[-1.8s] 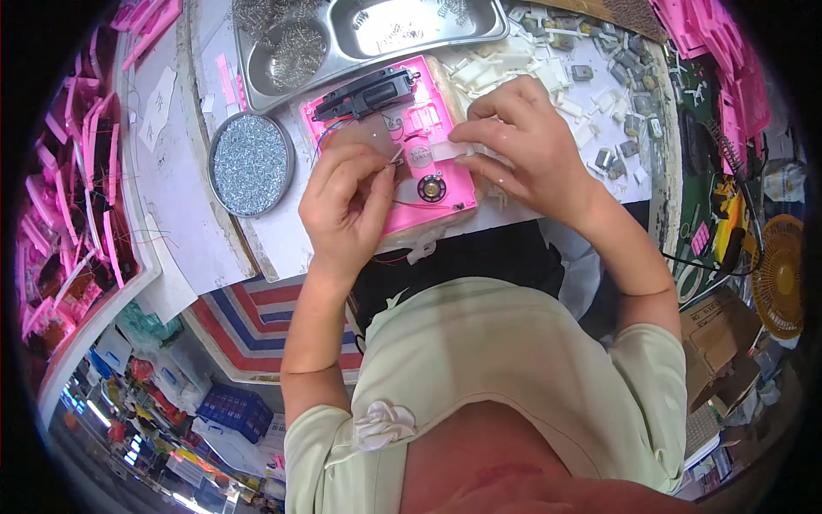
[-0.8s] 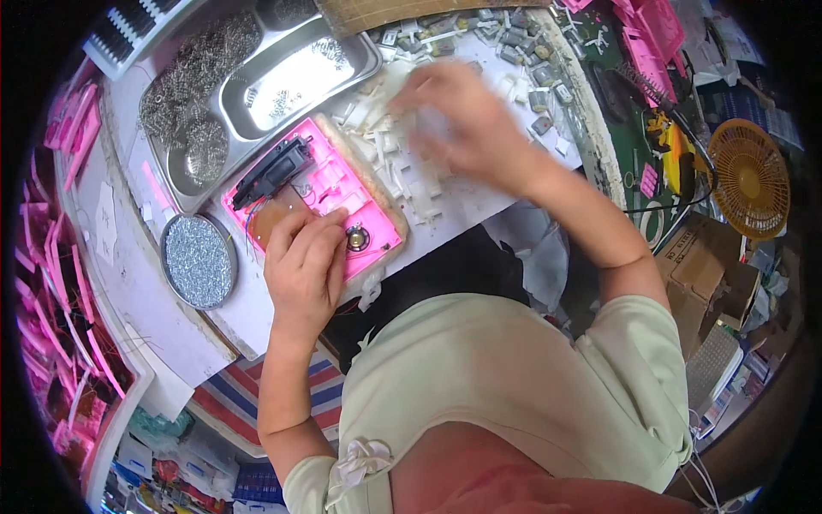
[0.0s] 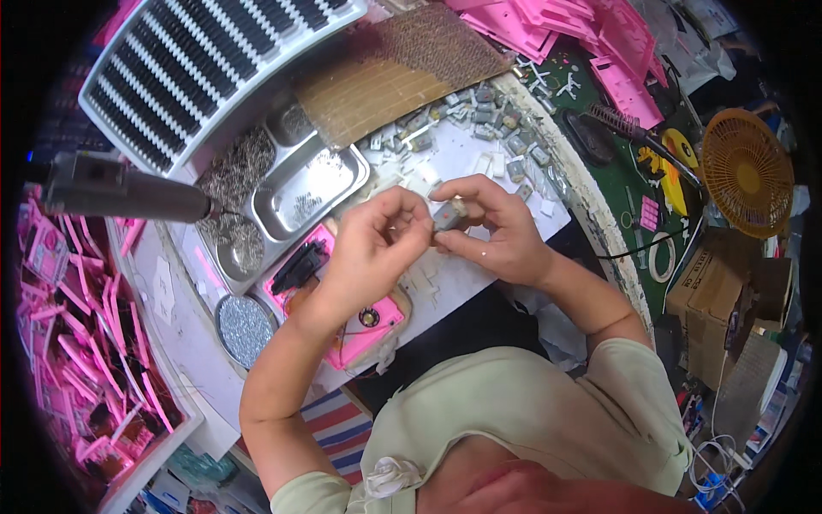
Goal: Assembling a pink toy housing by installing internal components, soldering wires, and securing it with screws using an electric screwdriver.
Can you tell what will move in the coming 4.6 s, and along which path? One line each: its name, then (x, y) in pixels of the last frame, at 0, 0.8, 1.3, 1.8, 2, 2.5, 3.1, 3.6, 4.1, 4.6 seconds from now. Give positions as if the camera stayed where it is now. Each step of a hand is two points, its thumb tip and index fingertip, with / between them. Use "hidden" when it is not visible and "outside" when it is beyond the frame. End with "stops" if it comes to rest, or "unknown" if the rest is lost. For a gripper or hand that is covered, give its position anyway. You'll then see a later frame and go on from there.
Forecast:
small silver motor: (450, 215) (510, 178) (501, 186) (496, 195) (512, 195) (462, 228) (454, 234) (406, 305) (413, 316) (396, 329)
left hand: (427, 225)/(426, 223) (426, 85)/(415, 86) (425, 84)/(414, 83) (430, 79)/(414, 79) (432, 82)/(418, 78) (355, 200)/(349, 192) (400, 327)/(393, 321) (407, 327)/(387, 314) (405, 331)/(387, 320) (390, 332)/(375, 328)
right hand: (445, 238)/(432, 193) (502, 201)/(501, 161) (494, 206)/(491, 166) (487, 217)/(485, 177) (499, 218)/(499, 176) (473, 241)/(450, 217) (462, 259)/(435, 229) (417, 327)/(387, 295) (422, 326)/(392, 297) (413, 330)/(391, 324)

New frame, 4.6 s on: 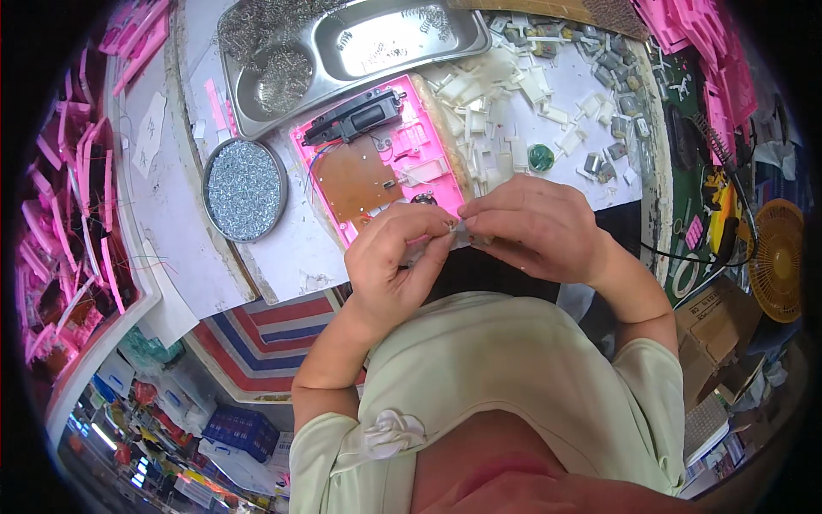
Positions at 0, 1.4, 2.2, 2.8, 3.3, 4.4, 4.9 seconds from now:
pink toy housing: (378, 159) (379, 171) (390, 173) stops
small silver motor: (465, 233) (419, 138) (406, 137) hidden hidden hidden (414, 133)
blue and yellow wires: (319, 154) (319, 154) (337, 169) (330, 178) (329, 167) (370, 133) (416, 127)
left hand: (447, 234)/(438, 224) (326, 161)/(301, 146) (344, 174)/(333, 177) (344, 172)/(331, 171) (341, 168)/(328, 166) (299, 171)/(285, 170) (407, 137)/(414, 132)
right hand: (481, 241)/(472, 224) (438, 150)/(424, 126) (433, 134)/(424, 113) (361, 154)/(337, 149) (360, 147)/(341, 141) (413, 128)/(407, 118) (431, 130)/(427, 109)

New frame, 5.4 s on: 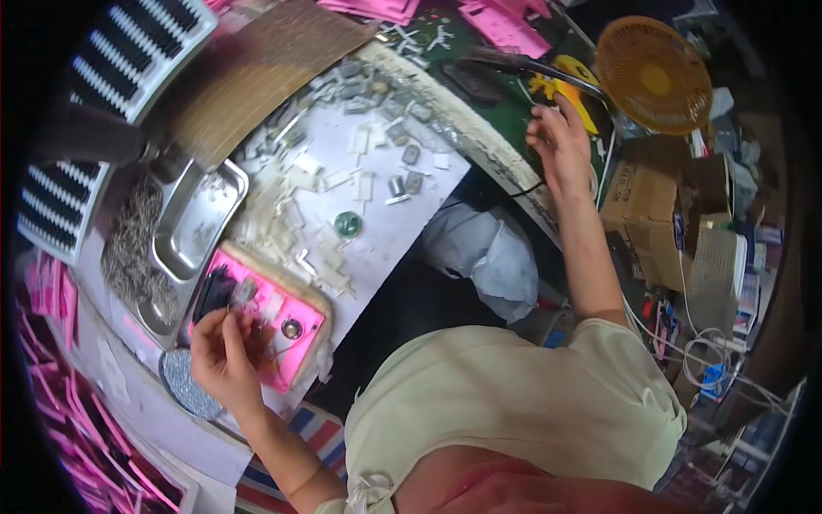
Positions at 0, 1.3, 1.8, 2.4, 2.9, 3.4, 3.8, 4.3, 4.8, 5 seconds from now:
black soldering iron: (555, 73) (275, 257) (333, 260) (328, 261) (332, 258) (330, 264) (331, 261) (324, 257) (318, 264) (316, 273)
left hand: (226, 314)/(227, 306) (251, 302)/(245, 303) (258, 289)/(249, 291) (258, 290)/(248, 293) (258, 293)/(247, 289) (258, 292)/(249, 293) (259, 291)/(249, 293) (255, 289)/(247, 291) stops
right hand: (544, 109)/(549, 93) (267, 278)/(234, 248) (324, 272)/(315, 248) (321, 277)/(309, 253) (328, 272)/(316, 247) (328, 276)/(312, 256) (328, 273)/(315, 252) (321, 271)/(308, 247) (314, 278)/(302, 257) (315, 281)/(301, 269)

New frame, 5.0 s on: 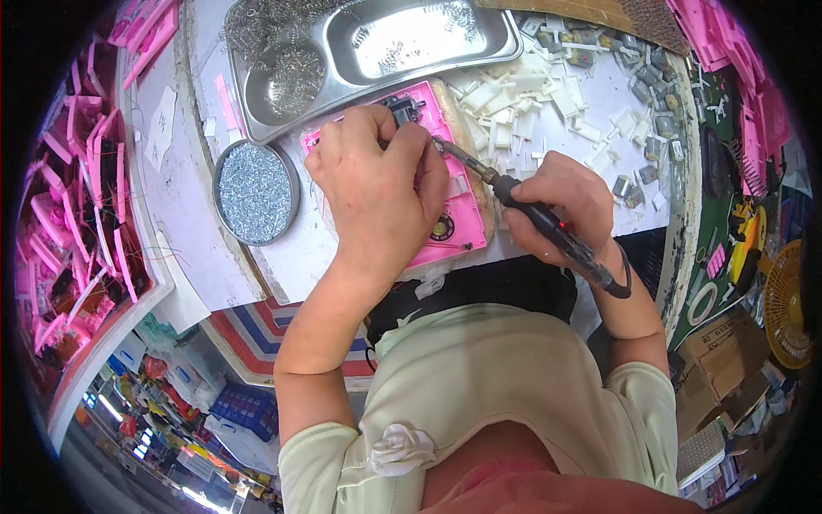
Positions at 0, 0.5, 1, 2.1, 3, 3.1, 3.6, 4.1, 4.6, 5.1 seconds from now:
black soldering iron: (534, 209) (555, 210) (586, 209) (406, 133) (425, 172) (444, 167) (512, 205) (494, 209) (503, 204) (494, 195)
left hand: (428, 155)/(422, 149) (428, 153)/(420, 152) (365, 171)/(332, 149) (379, 164)/(374, 157) (377, 163)/(368, 160) stops
right hand: (506, 206)/(515, 189) (524, 205)/(539, 186) (558, 199)/(578, 178) (385, 157)/(358, 96) (420, 192)/(393, 152) (418, 188)/(404, 138) (485, 194)/(484, 172) (468, 204)/(459, 185) (483, 197)/(465, 188) (478, 192)/(458, 180)

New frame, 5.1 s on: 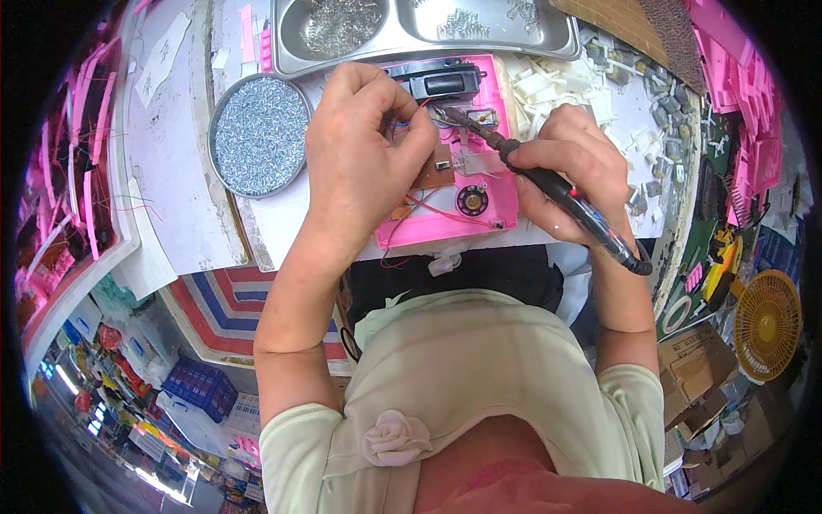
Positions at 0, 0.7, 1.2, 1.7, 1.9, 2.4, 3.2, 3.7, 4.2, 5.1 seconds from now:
black soldering iron: (542, 177) (545, 173) (549, 179) (580, 191) (620, 207) (628, 181) (628, 200) (606, 233) (606, 227) (621, 235)
left hand: (417, 118)/(406, 119) (421, 112)/(408, 116) (424, 112)/(408, 117) (423, 110)/(407, 113) (418, 123)/(404, 110) (462, 156)/(457, 153) (456, 178)/(460, 162) (458, 184)/(459, 174) (460, 183)/(458, 175) (451, 190)/(462, 176)
right hand: (520, 172)/(516, 155) (518, 167)/(519, 150) (518, 173)/(517, 153) (537, 178)/(540, 159) (577, 190)/(589, 170) (546, 167)/(555, 123) (563, 194)/(574, 158) (561, 230)/(557, 213) (560, 217)/(554, 195) (569, 225)/(567, 205)

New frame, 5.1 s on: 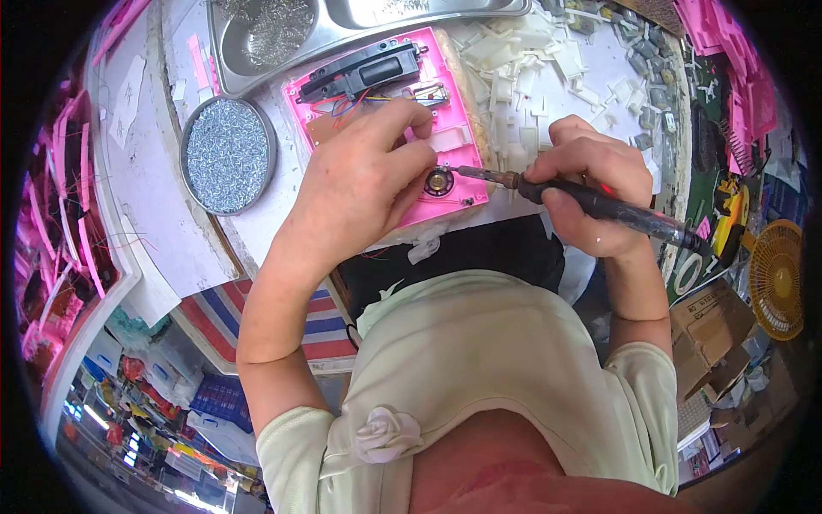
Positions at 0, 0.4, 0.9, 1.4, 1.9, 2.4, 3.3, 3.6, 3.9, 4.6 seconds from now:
black soldering iron: (578, 198) (568, 197) (702, 207) (770, 265) (753, 195) stops
left hand: (417, 174)/(424, 158) (418, 175)/(428, 159) (416, 170)/(420, 158) (401, 164)/(412, 153) (398, 186)/(411, 162) (395, 187)/(411, 161) (414, 134)/(424, 104) (419, 134)/(423, 110) (420, 128)/(431, 100) (413, 86)/(418, 72)
right hand: (546, 193)/(537, 171) (534, 192)/(524, 171) (693, 197)/(695, 163) (772, 248)/(769, 248) (668, 193)/(684, 175) (443, 193)/(448, 184) (455, 95)/(473, 87) (452, 117)/(461, 110) (460, 88)/(481, 83) (463, 86)/(475, 73)

